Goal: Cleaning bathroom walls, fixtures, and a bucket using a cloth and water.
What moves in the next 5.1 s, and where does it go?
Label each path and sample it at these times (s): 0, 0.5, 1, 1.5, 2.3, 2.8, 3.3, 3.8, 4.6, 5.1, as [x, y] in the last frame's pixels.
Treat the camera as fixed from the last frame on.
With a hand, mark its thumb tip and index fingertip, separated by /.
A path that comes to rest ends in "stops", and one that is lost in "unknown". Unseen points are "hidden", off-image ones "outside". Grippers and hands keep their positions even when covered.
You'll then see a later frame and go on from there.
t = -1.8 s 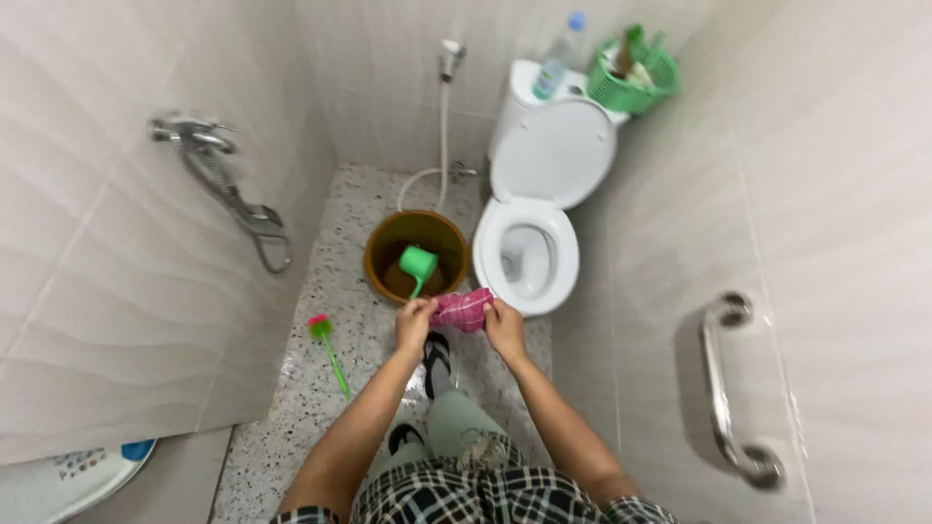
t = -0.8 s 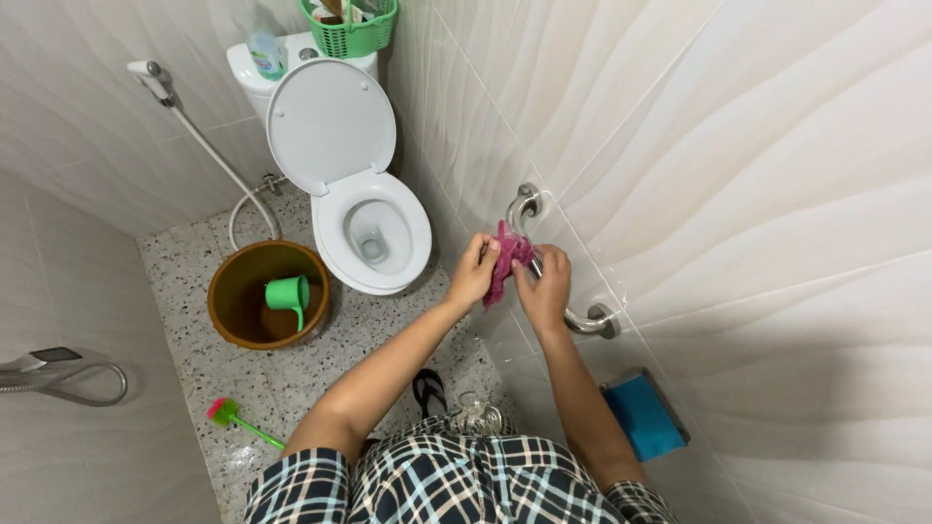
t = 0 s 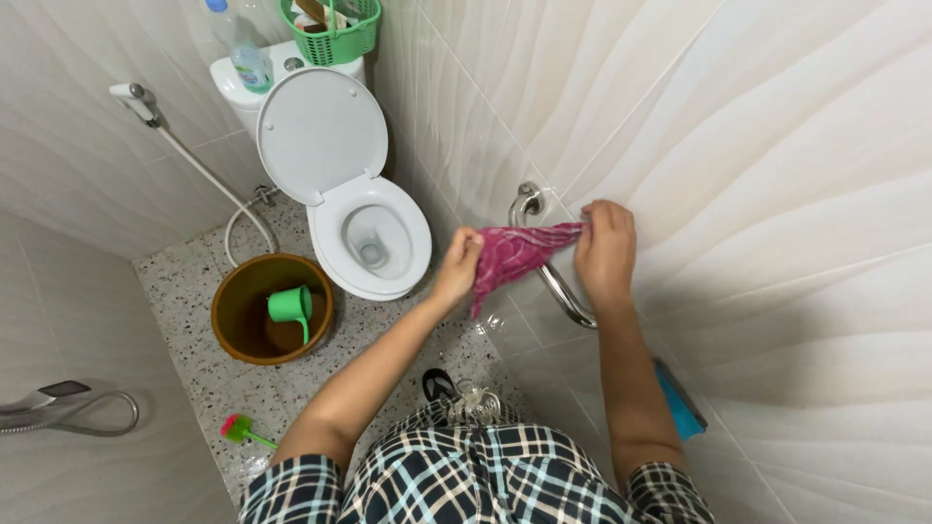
pink cloth: [513, 255] [542, 266] [549, 256] hidden hidden hidden hidden hidden hidden hidden
chrome handheld shower head with hose: [47, 394] [47, 394] [47, 394] [47, 394] [47, 394] outside outside outside outside outside
chrome faucet lever: outside outside outside outside outside outside outside outside [8, 333] outside
left hand: [480, 238]/[481, 244] [463, 297]/[453, 288] [275, 348]/[273, 344] [181, 417]/[185, 411] [209, 452]/[208, 447] [174, 463]/[174, 456] outside outside outside outside
right hand: [586, 228]/[583, 213] [545, 257]/[566, 229] [269, 326]/[255, 310] [128, 332]/[132, 336] [157, 307]/[146, 312] outside outside outside [56, 327]/[41, 316] outside

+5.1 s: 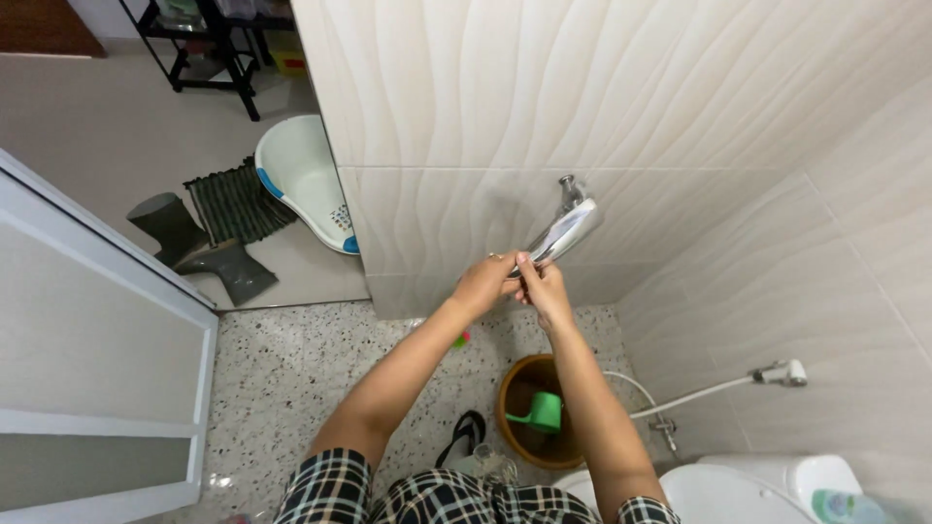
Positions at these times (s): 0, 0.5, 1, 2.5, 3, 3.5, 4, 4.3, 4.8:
chrome handheld shower head with hose: [561, 236] [604, 252] [874, 85] outside [563, 21] [499, 213] [514, 291] [587, 252] [627, 262]
left hand: [520, 281]/[519, 262] [468, 320]/[456, 309] [394, 377]/[383, 372] [363, 358]/[367, 360] [363, 374]/[368, 377] [370, 389]/[371, 394] [375, 394]/[377, 398] [378, 400]/[379, 404] [381, 403]/[381, 408]
right hand: [520, 256]/[514, 263] [570, 267]/[566, 269] [779, 133]/[786, 128] outside [550, 60]/[575, 49] [502, 259]/[511, 252] [501, 326]/[516, 324] [546, 278]/[563, 274] [586, 281]/[604, 284]

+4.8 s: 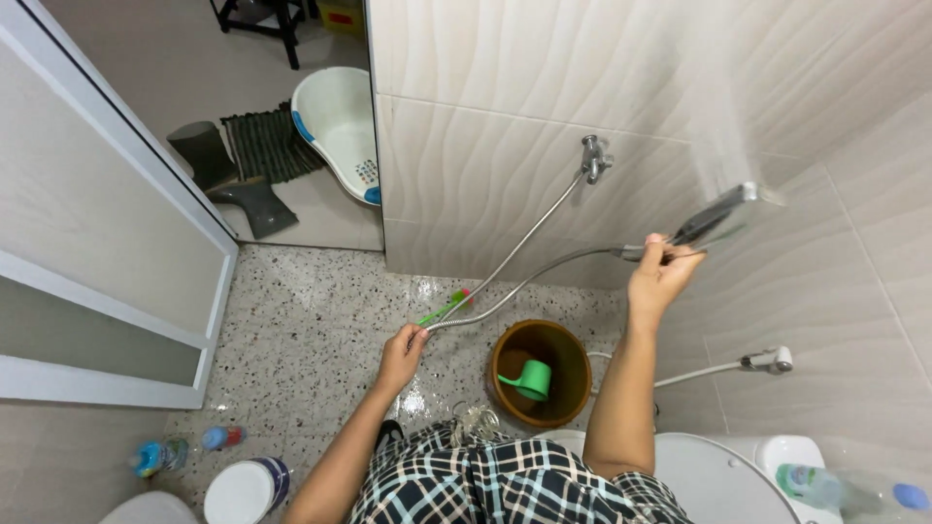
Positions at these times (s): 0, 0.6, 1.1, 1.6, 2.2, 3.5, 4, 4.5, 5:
chrome handheld shower head with hose: [706, 221] [607, 282] [644, 181] [763, 91] [607, 184] [834, 196] outside outside outside
left hand: [425, 332]/[423, 338] [431, 343]/[427, 348] [427, 342]/[425, 346] [417, 332]/[417, 336] [423, 344]/[423, 349] [462, 350]/[458, 352] [516, 319]/[513, 321] [549, 312]/[547, 312] [550, 302]/[548, 302]
right hand: [656, 237]/[674, 243] [579, 306]/[593, 314] [597, 205]/[613, 205] [663, 119]/[699, 103] [565, 221]/[583, 220] [765, 212]/[789, 219] outside outside outside

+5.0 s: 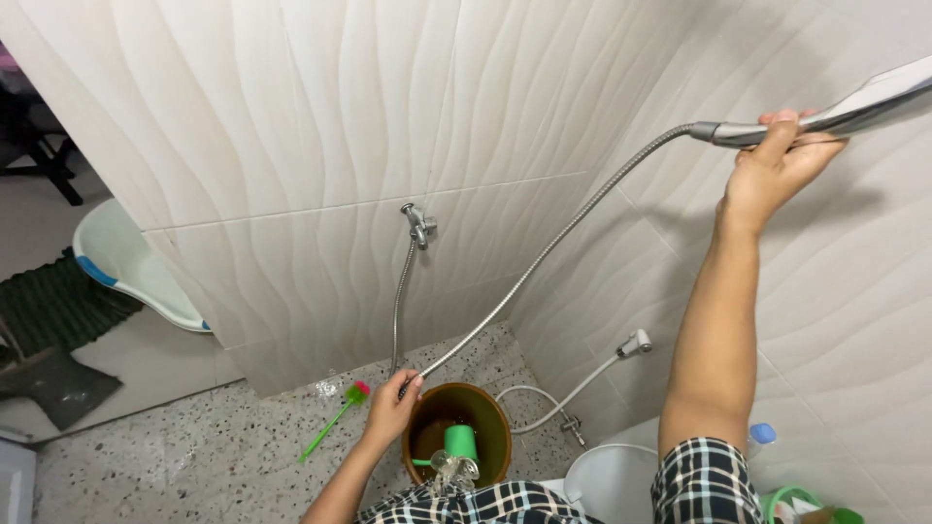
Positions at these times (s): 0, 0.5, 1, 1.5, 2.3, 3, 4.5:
chrome handheld shower head with hose: [852, 112] [827, 143] [645, 296] [588, 324] [780, 172] [519, 328] [673, 347]
chrome faucet lever: [428, 226] [428, 226] [428, 226] [428, 226] [428, 226] [428, 226] [472, 216]
left hand: [420, 380]/[420, 379] [415, 378]/[416, 378] [399, 387]/[399, 389] [395, 392]/[394, 394] [406, 390]/[407, 389] [403, 406]/[401, 407] [484, 242]/[488, 226]
right hand: [789, 117]/[808, 115] [760, 163]/[769, 172] [617, 301]/[623, 312] [557, 334]/[558, 345] [698, 186]/[717, 188] [505, 352]/[518, 357] [630, 353]/[639, 364]

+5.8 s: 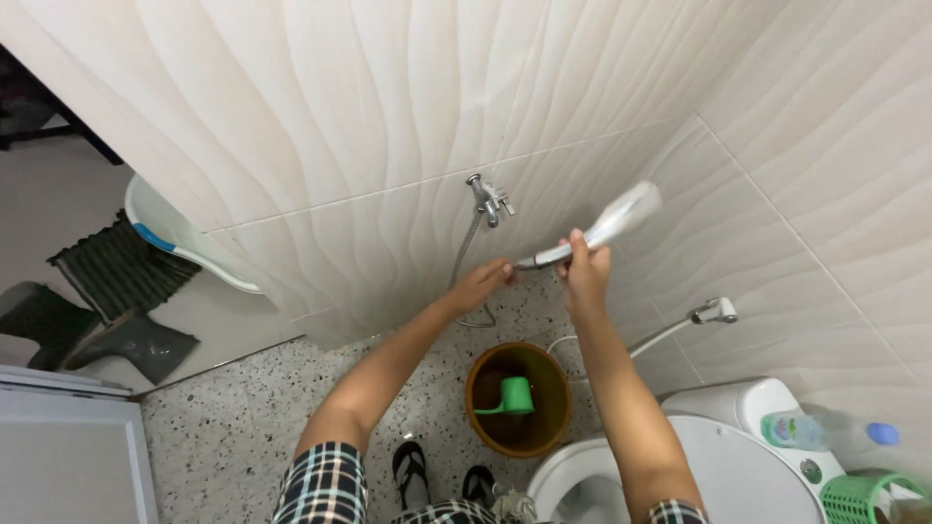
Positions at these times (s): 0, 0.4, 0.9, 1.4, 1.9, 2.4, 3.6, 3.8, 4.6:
chrome handheld shower head with hose: [609, 226] [537, 192] [515, 207] [497, 213] [499, 202] [497, 183] [502, 188] [502, 202] hidden
left hand: [509, 264]/[520, 271] [459, 219]/[457, 221] [444, 228]/[448, 235] [431, 230]/[433, 233] [444, 229]/[428, 221] [443, 221]/[428, 206] [448, 254]/[437, 243] [459, 264]/[437, 238] outside
right hand: [575, 232]/[575, 242] [507, 182]/[505, 193] [488, 203]/[488, 208] [506, 216]/[500, 218] [525, 227]/[524, 218] [501, 238]/[515, 212] [524, 306]/[526, 290] [520, 306]/[523, 290] outside

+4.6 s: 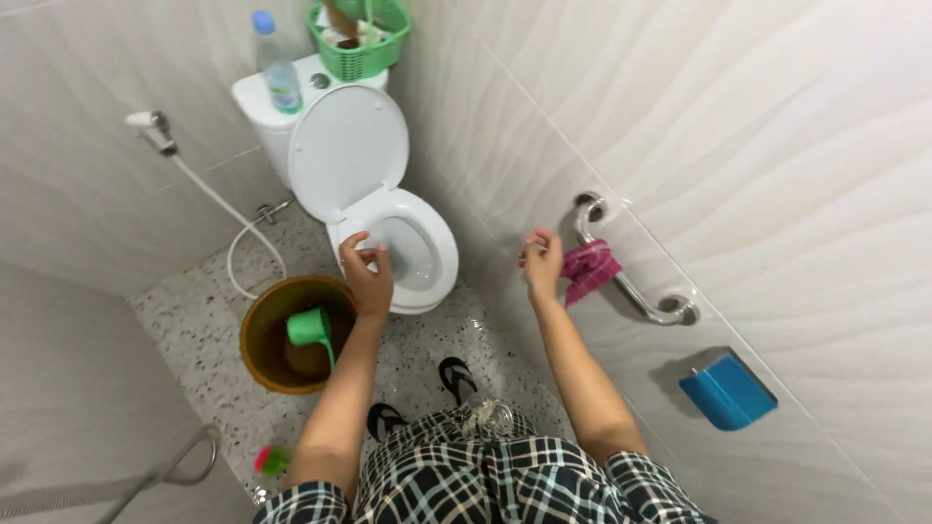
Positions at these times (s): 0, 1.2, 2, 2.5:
pink cloth: [590, 268] [311, 286] outside outside
left hand: [379, 245]/[363, 235] [295, 268]/[307, 260] outside outside
right hand: [528, 241]/[534, 234] [312, 298]/[327, 305] outside outside

